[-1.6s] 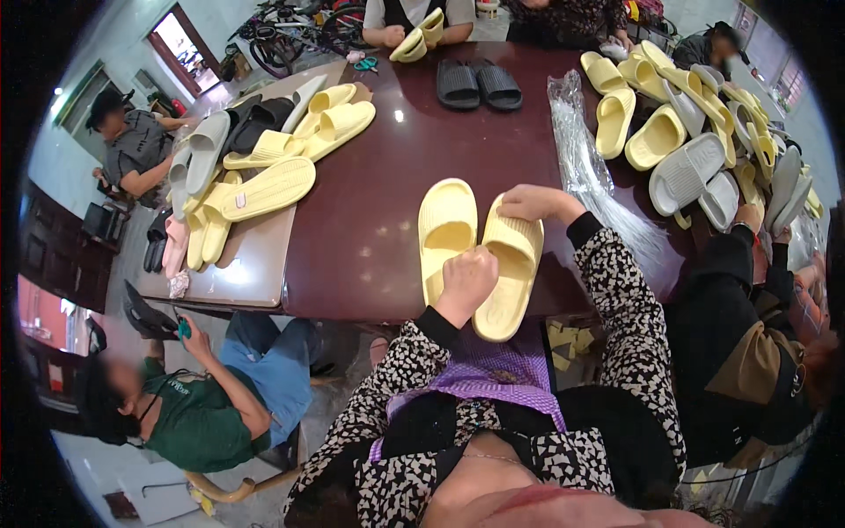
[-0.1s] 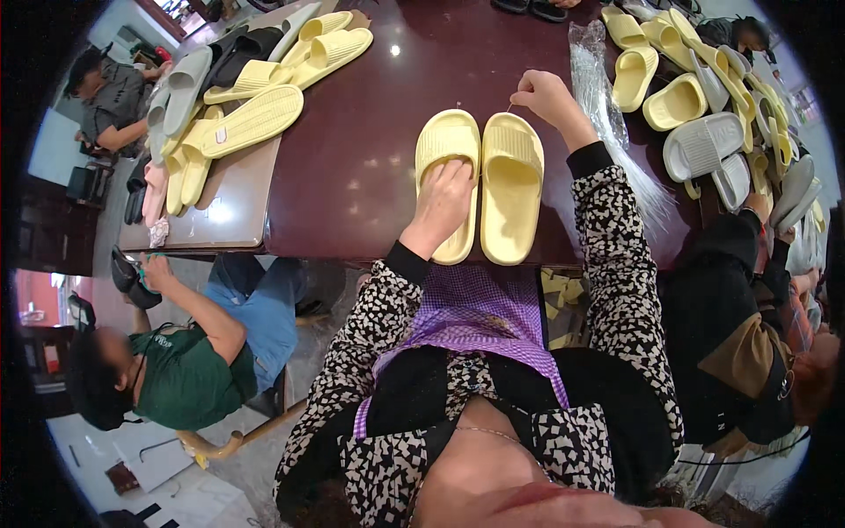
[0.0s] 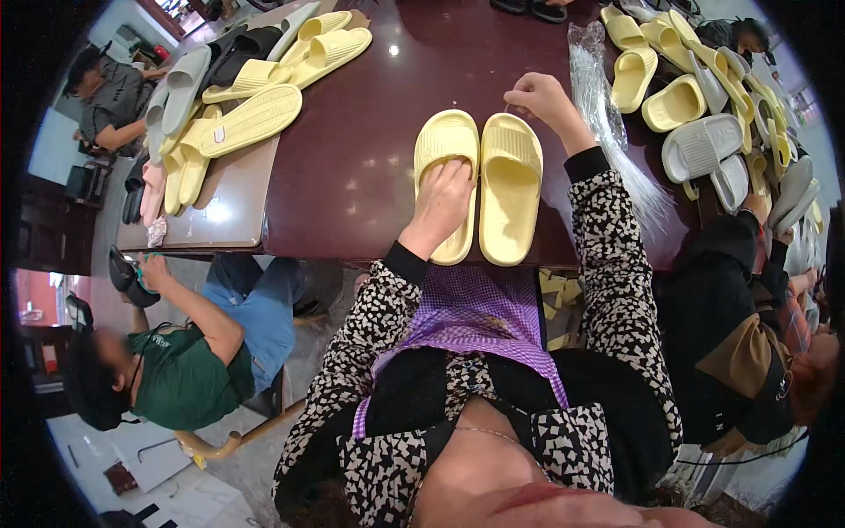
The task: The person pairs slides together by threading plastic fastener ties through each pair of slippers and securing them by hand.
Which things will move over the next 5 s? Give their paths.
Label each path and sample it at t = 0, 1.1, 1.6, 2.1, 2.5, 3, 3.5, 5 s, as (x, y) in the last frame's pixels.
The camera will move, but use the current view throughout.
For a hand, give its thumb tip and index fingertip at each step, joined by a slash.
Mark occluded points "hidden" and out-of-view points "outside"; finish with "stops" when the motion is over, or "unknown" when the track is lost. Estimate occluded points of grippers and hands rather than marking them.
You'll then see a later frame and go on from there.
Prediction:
yellow slide slipper: (445, 182) (460, 189) (473, 198) stops
clear plastic fastener tie: (503, 114) (479, 97) (480, 105) (491, 117) (495, 118) (492, 125) (493, 126) (493, 117)
left hand: (471, 184)/(469, 175) (480, 188)/(479, 172) (472, 115)/(475, 109) (487, 114)/(489, 116) (490, 119)/(492, 121) (489, 122)/(490, 126) (490, 123)/(489, 128) (495, 125)/(498, 127)
right hand: (509, 95)/(516, 97) (475, 100)/(473, 102) (482, 107)/(478, 110) (503, 113)/(495, 108) (500, 123)/(498, 123) (501, 129)/(500, 129) (502, 130)/(502, 131) (503, 121)/(503, 118)

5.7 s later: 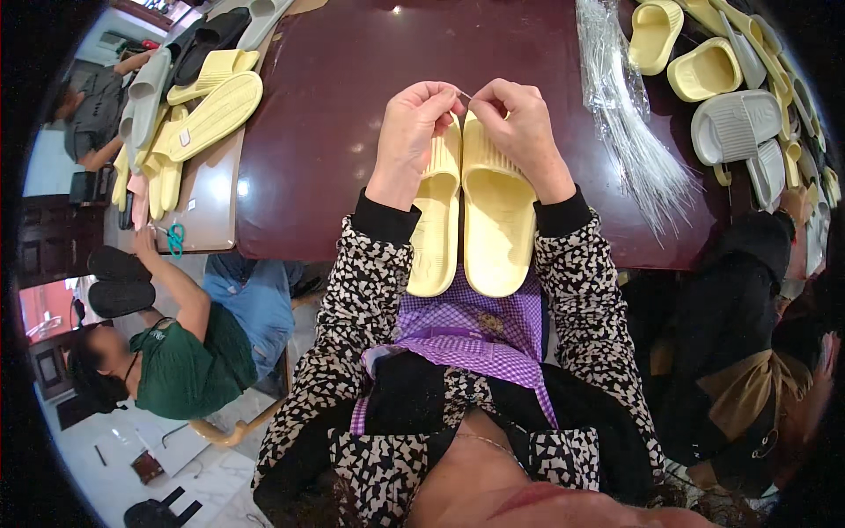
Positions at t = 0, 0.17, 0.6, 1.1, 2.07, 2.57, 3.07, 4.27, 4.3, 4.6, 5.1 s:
yellow slide slipper: (434, 206) (434, 206) (434, 206) (434, 206) (434, 186) (499, 173) hidden hidden hidden hidden hidden
yellow slide slipper: (499, 207) (499, 207) (499, 207) (499, 207) (507, 188) (552, 124) (757, 44) hidden hidden hidden hidden
black slide slipper: (119, 267) (119, 267) (119, 267) (119, 267) (119, 267) (119, 267) (119, 267) (417, 119) (419, 119) (422, 115) (353, 82)
black slide slipper: (121, 297) (121, 297) (121, 297) (121, 297) (121, 297) (121, 297) (121, 297) (453, 145) (454, 145) (437, 123) (437, 123)
clear plastic fastener tie: hidden hidden hidden hidden hidden hidden hidden hidden hidden (674, 180) (655, 108)
left hand: (450, 90)/(455, 91) (451, 90)/(457, 92) (453, 92)/(458, 93) (458, 100)/(462, 101) (388, 163)/(389, 150) (379, 177)/(382, 166) (372, 176)/(372, 164) (445, 110)/(419, 109) (448, 111)/(422, 110) (442, 114)/(429, 104) (531, 89)/(534, 66)
right hand: (481, 101)/(484, 105) (480, 101)/(483, 105) (477, 101)/(480, 101) (477, 104)/(479, 105) (470, 185)/(489, 180) (541, 138)/(550, 143) (765, 60)/(762, 59) (672, 189)/(675, 185) (672, 189)/(675, 186) (684, 185)/(684, 186) (677, 118)/(686, 118)

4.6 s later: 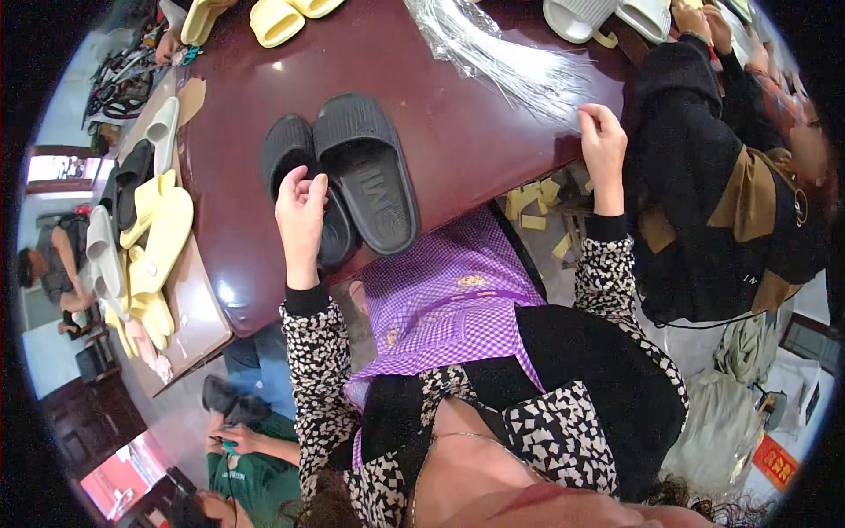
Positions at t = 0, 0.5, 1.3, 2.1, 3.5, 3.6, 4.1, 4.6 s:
black slide slipper: (304, 187) (263, 204) stops
clear plastic fastener tie: (570, 111) (467, 82) (362, 101) (349, 153) (338, 180) (356, 160) (396, 227) (386, 238)
left hand: (321, 175)/(311, 168) (347, 143)/(339, 122) (351, 165)/(350, 155) (324, 196)/(325, 186) (311, 176)/(313, 161) (346, 172)/(352, 158) (358, 259)/(348, 251) (355, 283)/(347, 273)
right hand: (582, 111)/(583, 111) (495, 77)/(502, 72) (436, 72)/(422, 60) (436, 78)/(419, 66) (367, 163)/(351, 157) (375, 156)/(361, 150) (424, 159)/(418, 157) (381, 196)/(386, 205)

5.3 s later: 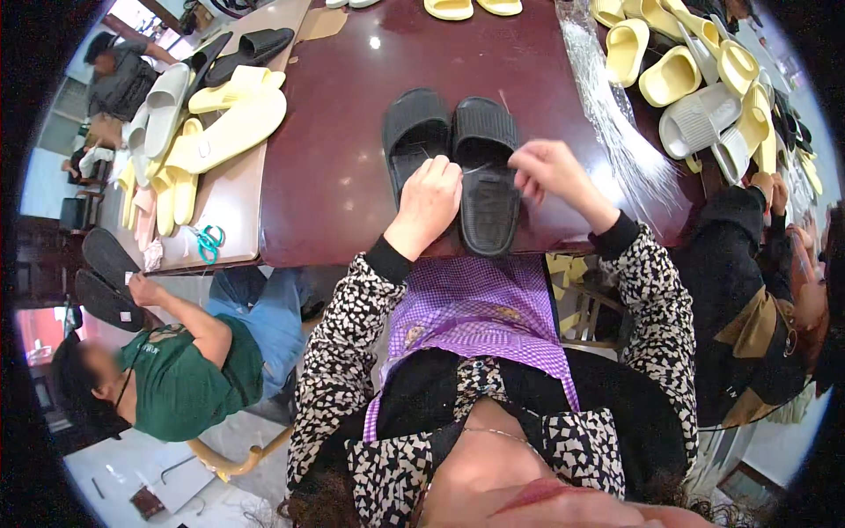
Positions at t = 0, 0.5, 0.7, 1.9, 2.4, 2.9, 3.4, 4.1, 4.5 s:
black slide slipper: (417, 152) (431, 175) (436, 178) (459, 224) (459, 224) (459, 224) (459, 224) (459, 224) (443, 188)
black slide slipper: (486, 174) (486, 174) (486, 174) (486, 174) (486, 174) (486, 174) (486, 174) (486, 174) (527, 160)
clear plastic fastener tie: (478, 168) (485, 173) (498, 78) (470, 87) (488, 90) (488, 100) (489, 105) (478, 110) (486, 93)
left hand: (457, 179)/(455, 177) (459, 175)/(459, 166) (464, 175)/(464, 165) (469, 104)/(472, 98) (481, 96)/(485, 100) (475, 96)/(478, 99) (478, 104)/(481, 104) (376, 124)/(373, 116) (396, 131)/(396, 122)
right hand: (514, 160)/(511, 166) (518, 106)/(527, 110) (496, 87)/(497, 85) (476, 97)/(475, 97) (500, 102)/(496, 99) (501, 110)/(497, 105) (501, 109)/(500, 103) (523, 191)/(516, 182) (476, 167)/(509, 153)

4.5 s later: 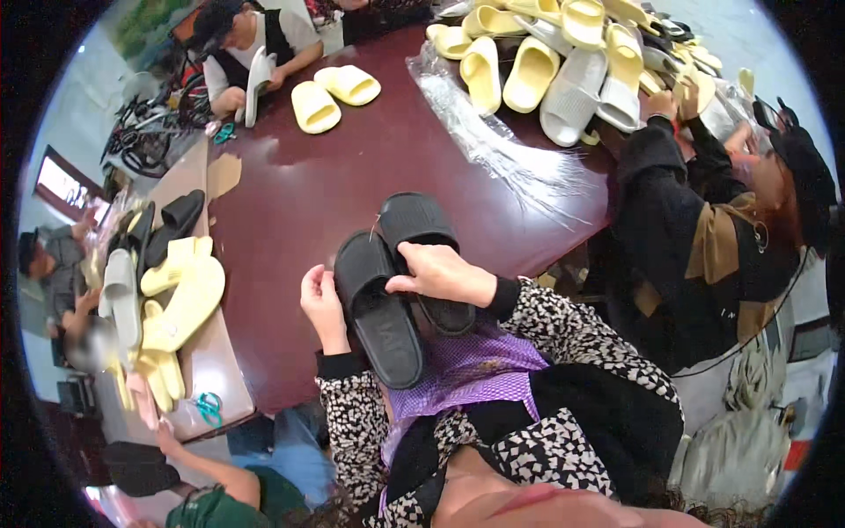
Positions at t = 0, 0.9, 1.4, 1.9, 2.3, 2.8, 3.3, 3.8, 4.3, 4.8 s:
black slide slipper: (378, 308) (520, 115) hidden hidden hidden hidden hidden hidden hidden hidden
black slide slipper: (428, 261) (535, 91) hidden hidden hidden (605, 68) stops
black ribbed slide slipper: (136, 459) (136, 459) (136, 459) (136, 459) (136, 459) (136, 459) (136, 459) (136, 459) (270, 267) (322, 259)
black ribbed slide slipper: (140, 479) (140, 479) (140, 479) (140, 479) (140, 479) (140, 479) (140, 479) (140, 479) (140, 479) (358, 215)
clear plastic fastener tie: hidden hidden hidden (535, 204) (520, 238) (501, 264) (479, 287) (409, 304) (421, 241) (451, 203)
left hand: (324, 273)/(321, 265) (331, 274)/(332, 268) (327, 274)/(328, 267) (340, 267)/(340, 262) (452, 257)/(451, 246) (495, 268)/(499, 262) (475, 286)/(477, 283) (396, 297)/(398, 290) (282, 256)/(250, 260) (316, 267)/(268, 267)
right hand: (394, 284)/(413, 261) (540, 65)/(545, 60) (540, 147)/(541, 141) (540, 200)/(543, 189) (530, 249)/(527, 241) (533, 253)/(527, 244) (511, 195)/(504, 178) (515, 195)/(503, 179) (465, 264)/(456, 268) (461, 224)/(456, 232)

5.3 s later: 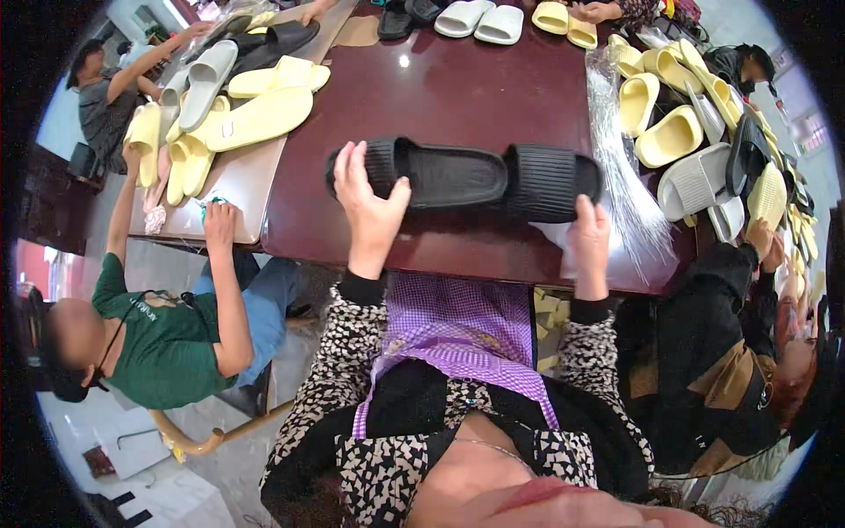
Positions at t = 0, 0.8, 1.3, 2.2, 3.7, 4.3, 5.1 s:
black ribbed slide slipper: (416, 174) (448, 197) (448, 197) (448, 197) (441, 202) (447, 206) (449, 236)
black ribbed slide slipper: (528, 185) (510, 220) stops
clear plastic fastener tie: (581, 211) (556, 147) (552, 166) (542, 240) (482, 207) (427, 139) (476, 131)
left hand: (402, 181)/(366, 142) (484, 222)/(489, 191) (505, 250)/(512, 249) (496, 290)/(509, 277) (467, 212)/(467, 207) (467, 210)/(470, 206) (472, 145)/(476, 140)
right hand: (581, 196)/(581, 212) (558, 174)/(537, 178) (545, 184)/(523, 177) (545, 254)/(543, 270) (527, 145)/(530, 143) (437, 141)/(437, 139) (480, 139)/(475, 138)

